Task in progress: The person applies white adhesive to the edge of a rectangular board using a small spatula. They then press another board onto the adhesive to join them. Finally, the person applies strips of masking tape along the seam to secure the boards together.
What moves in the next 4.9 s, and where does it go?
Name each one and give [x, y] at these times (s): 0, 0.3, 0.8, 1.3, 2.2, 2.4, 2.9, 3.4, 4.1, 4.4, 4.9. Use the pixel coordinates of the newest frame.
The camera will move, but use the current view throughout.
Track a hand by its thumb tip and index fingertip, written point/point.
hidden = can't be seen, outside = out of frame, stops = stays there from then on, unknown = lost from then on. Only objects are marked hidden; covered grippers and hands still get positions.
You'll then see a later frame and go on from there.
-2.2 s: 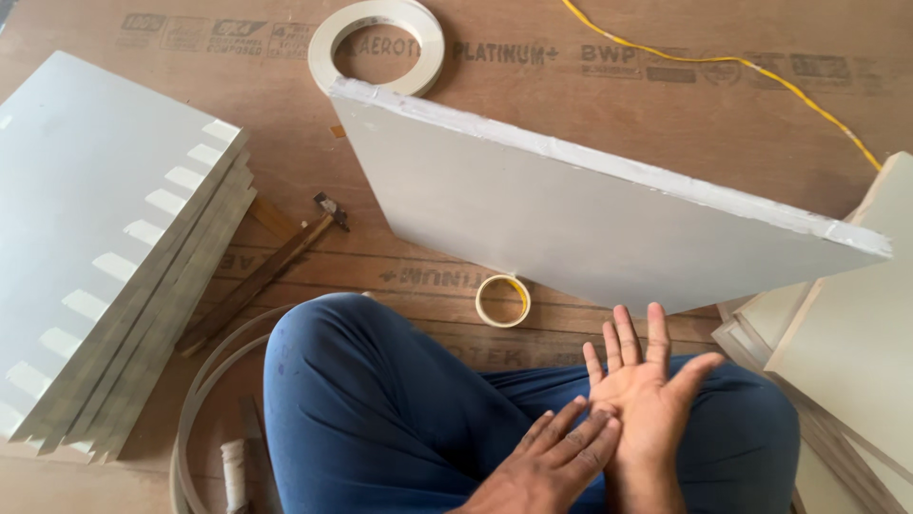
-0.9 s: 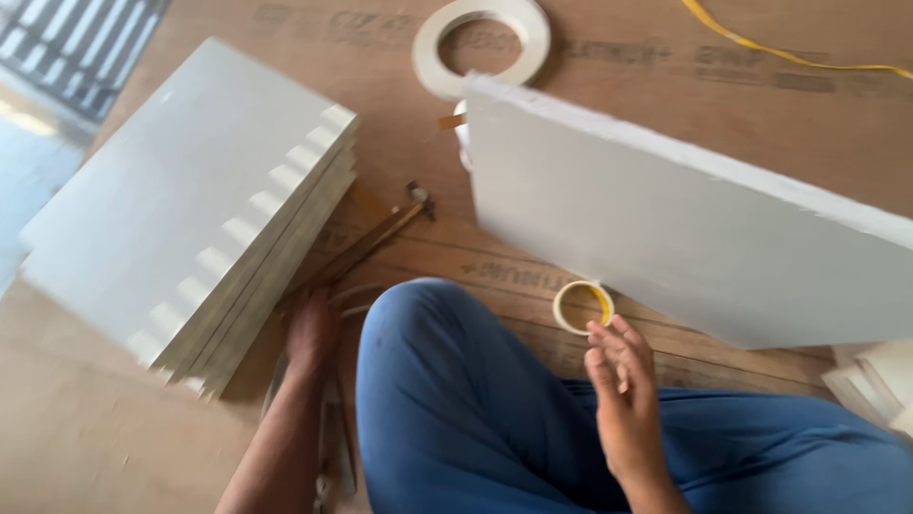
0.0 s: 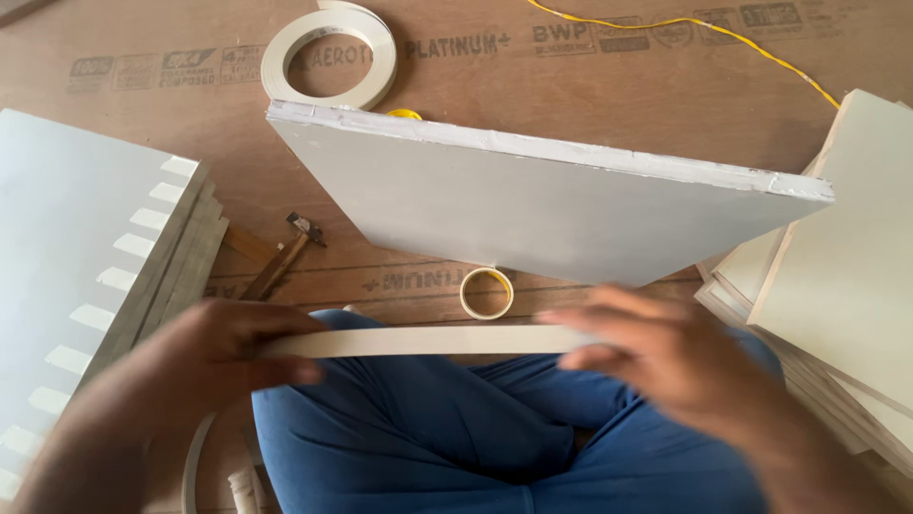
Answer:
grey laminated board: [535, 196] [535, 196] [535, 196] [535, 196] [549, 189] [547, 190] [543, 189] [544, 186] [540, 195] [553, 190] [553, 184]
cut strip of edge banding: [435, 340] [550, 264] [554, 91] [554, 112] [551, 143] [550, 144] [546, 145] [547, 142] [546, 146] [557, 136] [569, 130]
left hand: [313, 370]/[322, 327] [249, 233]/[254, 232] [245, 55]/[253, 64] [268, 83]/[266, 90] [272, 102]/[276, 97] [270, 102]/[275, 99] [272, 104]/[266, 105] [270, 100]/[254, 115] [279, 96]/[260, 89] [499, 187]/[442, 92] [487, 201]/[434, 101]
right hand: [569, 370]/[543, 321] [727, 313]/[715, 252] [699, 159]/[689, 119] [694, 170]/[684, 134] [716, 196]/[719, 152] [716, 200]/[715, 157] [783, 213]/[784, 176] [807, 204]/[797, 182] [758, 220]/[790, 134] [621, 243]/[675, 135] [619, 226]/[661, 131]

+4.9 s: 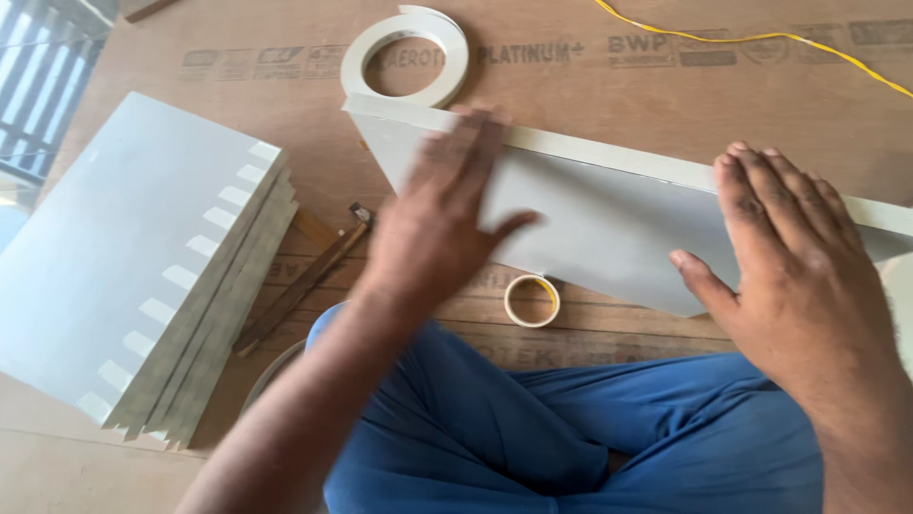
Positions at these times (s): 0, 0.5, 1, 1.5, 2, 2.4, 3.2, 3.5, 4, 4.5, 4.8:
grey laminated board: [606, 211] [608, 212] [593, 201] [583, 203] [581, 207] [579, 207] [564, 197] [564, 197] [580, 188] stops
cut strip of edge banding: [628, 158] [624, 164] [599, 148] [599, 154] [603, 159] [597, 159] [579, 148] [579, 148] [579, 148] [575, 139] [582, 146]
left hand: [537, 220]/[494, 119] [377, 121]/[385, 91] [378, 120]/[384, 92] [379, 123]/[387, 95] [374, 130]/[379, 102] [374, 133]/[381, 104] outside/[722, 323] [664, 512]/[622, 320] [570, 261]/[518, 126] [443, 155]/[397, 85] [462, 171]/[465, 112]
right hand: [673, 258]/[729, 164] [482, 189]/[530, 121] [407, 131]/[438, 114] [623, 182]/[644, 157] [850, 215]/[862, 178] outside [627, 347]/[523, 287] [641, 301]/[532, 234] [569, 318]/[597, 243] [552, 235]/[604, 126] [479, 211]/[502, 123]

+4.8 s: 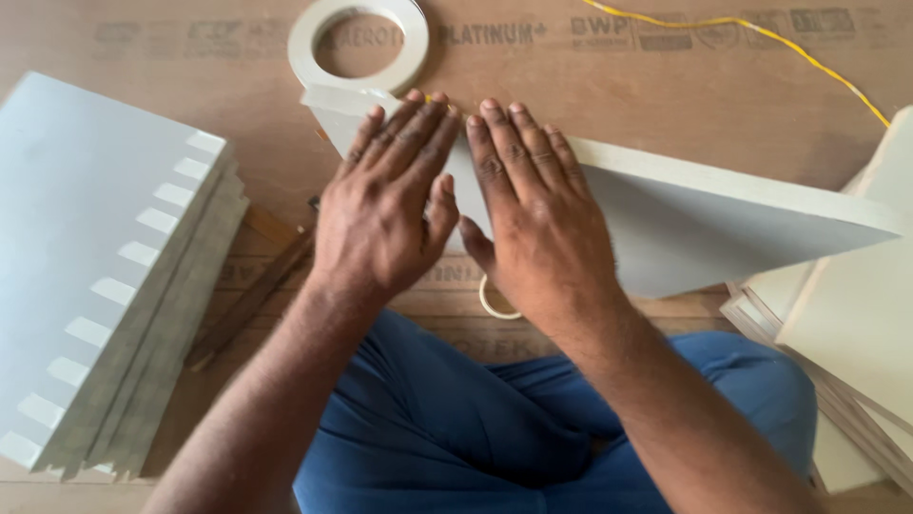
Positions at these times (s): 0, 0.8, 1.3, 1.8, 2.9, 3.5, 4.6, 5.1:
grey laminated board: [585, 200] [563, 202] [556, 206] [565, 204] [594, 184] [577, 200] [585, 199] [608, 211]
cut strip of edge banding: [592, 151] [581, 155] [572, 163] [572, 155] [584, 135] [579, 150] [603, 152] [613, 161]
left hand: [447, 173]/[448, 107] [439, 183]/[443, 118] [433, 188]/[437, 123] [497, 193]/[470, 118] [333, 97]/[315, 52] [317, 119]/[322, 81] [329, 130]/[341, 78] [358, 138]/[355, 95]
right hand: [463, 216]/[491, 120] [692, 248]/[811, 176] [665, 241]/[716, 174] [902, 204]/[866, 178] [876, 204]/[870, 184] [863, 221]/[860, 189] [845, 224]/[877, 133] [792, 219]/[804, 179]

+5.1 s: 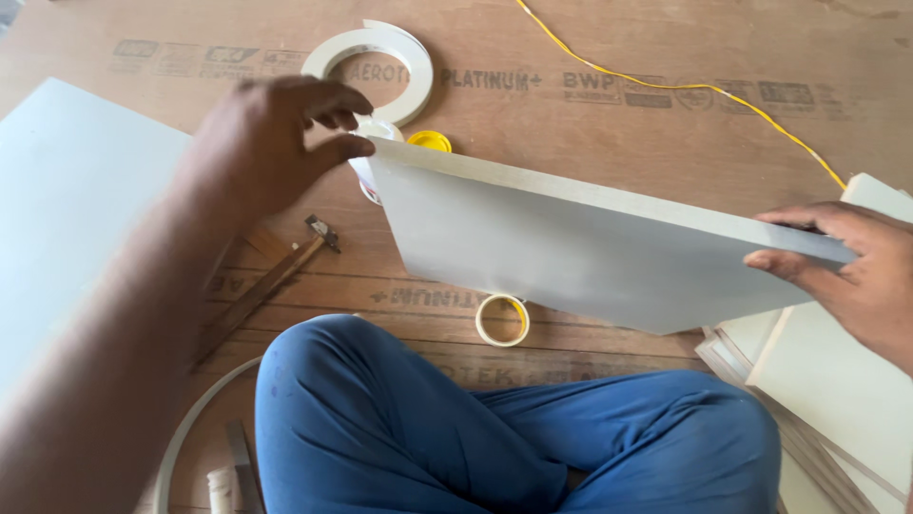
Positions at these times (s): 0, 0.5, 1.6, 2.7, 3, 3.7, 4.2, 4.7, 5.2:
grey laminated board: [592, 240] [611, 223] [610, 215] [610, 215] [610, 215] [610, 215] [610, 215] [610, 215] [578, 216]
cut strip of edge banding: [599, 194] [641, 178] [591, 159] stops
masking tape roll: [502, 320] [505, 296] [492, 294] [409, 279] [385, 256] [383, 183] [390, 177] [396, 181] [397, 183]
left hand: [372, 157]/[372, 119] [523, 325]/[521, 310] [482, 355]/[483, 328] [441, 334]/[423, 325] [414, 289]/[408, 299] [382, 166]/[399, 199] [396, 159]/[417, 207] stops
right hand: [754, 255]/[764, 221] [460, 170]/[489, 141] [556, 250]/[560, 232] [473, 215]/[463, 215] [428, 194]/[429, 188] [413, 80]/[427, 77] [417, 104]/[427, 115] [409, 120]/[436, 134] [385, 147]/[409, 141]

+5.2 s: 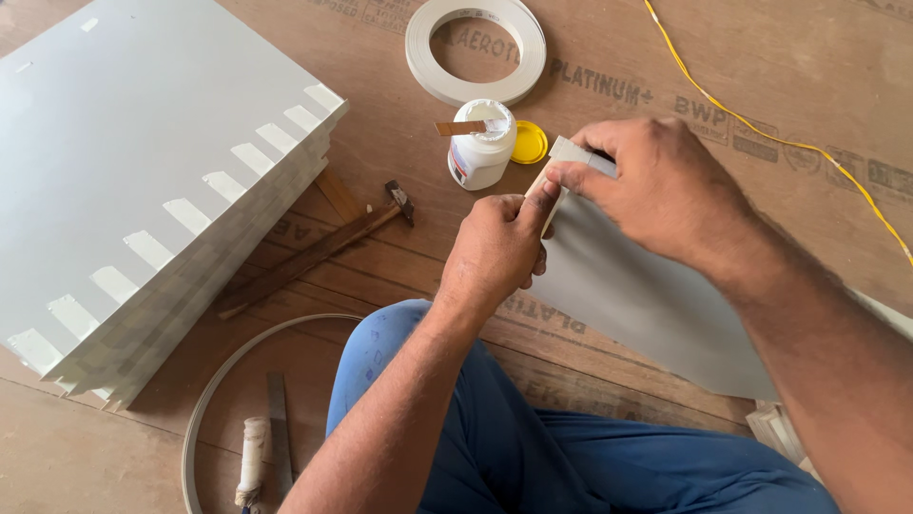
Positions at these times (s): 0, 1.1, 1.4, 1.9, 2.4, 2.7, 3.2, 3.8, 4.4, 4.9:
grey laminated board: [692, 293] [712, 304] [715, 302] [721, 296] [721, 296] [721, 296] [710, 291] [718, 300] [745, 314] [745, 314]
masking tape roll: [539, 208] [541, 301] [546, 300] [597, 304] [570, 230] [563, 230] [567, 231] [567, 341] [666, 306] [613, 270]
left hand: [556, 180]/[547, 242] [562, 291]/[552, 315] [564, 303]/[555, 308] [619, 325]/[611, 326] [583, 218]/[586, 254] [576, 203]/[568, 254] [585, 198]/[575, 252] [582, 296]/[583, 327] [686, 332]/[654, 340] [634, 253]/[628, 304]
right hand: [554, 171]/[570, 169] [601, 204]/[614, 178] [605, 197]/[622, 169] [626, 266]/[632, 253] [630, 120]/[634, 119] [593, 158]/[591, 162] [608, 178]/[611, 169] [570, 204]/[619, 177] [710, 238]/[697, 229] [658, 170]/[661, 173]

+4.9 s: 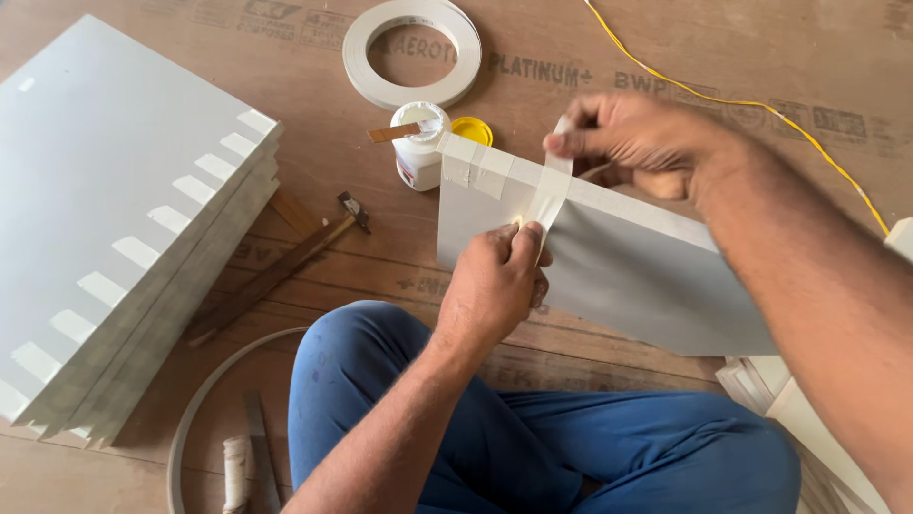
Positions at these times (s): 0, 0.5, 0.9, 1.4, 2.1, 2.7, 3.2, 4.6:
grey laminated board: [649, 264] [649, 264] [645, 266] [643, 261] [623, 262] [623, 259] [623, 259] [619, 275]
masking tape roll: [525, 240] [526, 240] [523, 240] [532, 310] [529, 310] [569, 267] [543, 226] [554, 342]
left hand: [538, 222]/[546, 270] [542, 207]/[541, 264] [536, 206]/[540, 258] [536, 289]/[542, 328] [555, 321]/[542, 326] [587, 285]/[577, 307] [549, 213]/[558, 245] [563, 317]/[569, 352]
right hand: [556, 142]/[564, 144] [554, 129]/[553, 159] [533, 196]/[568, 181] [520, 202]/[564, 171] [567, 199]/[592, 168] [585, 205]/[598, 202] [587, 124]/[589, 126] [500, 218]/[553, 174]

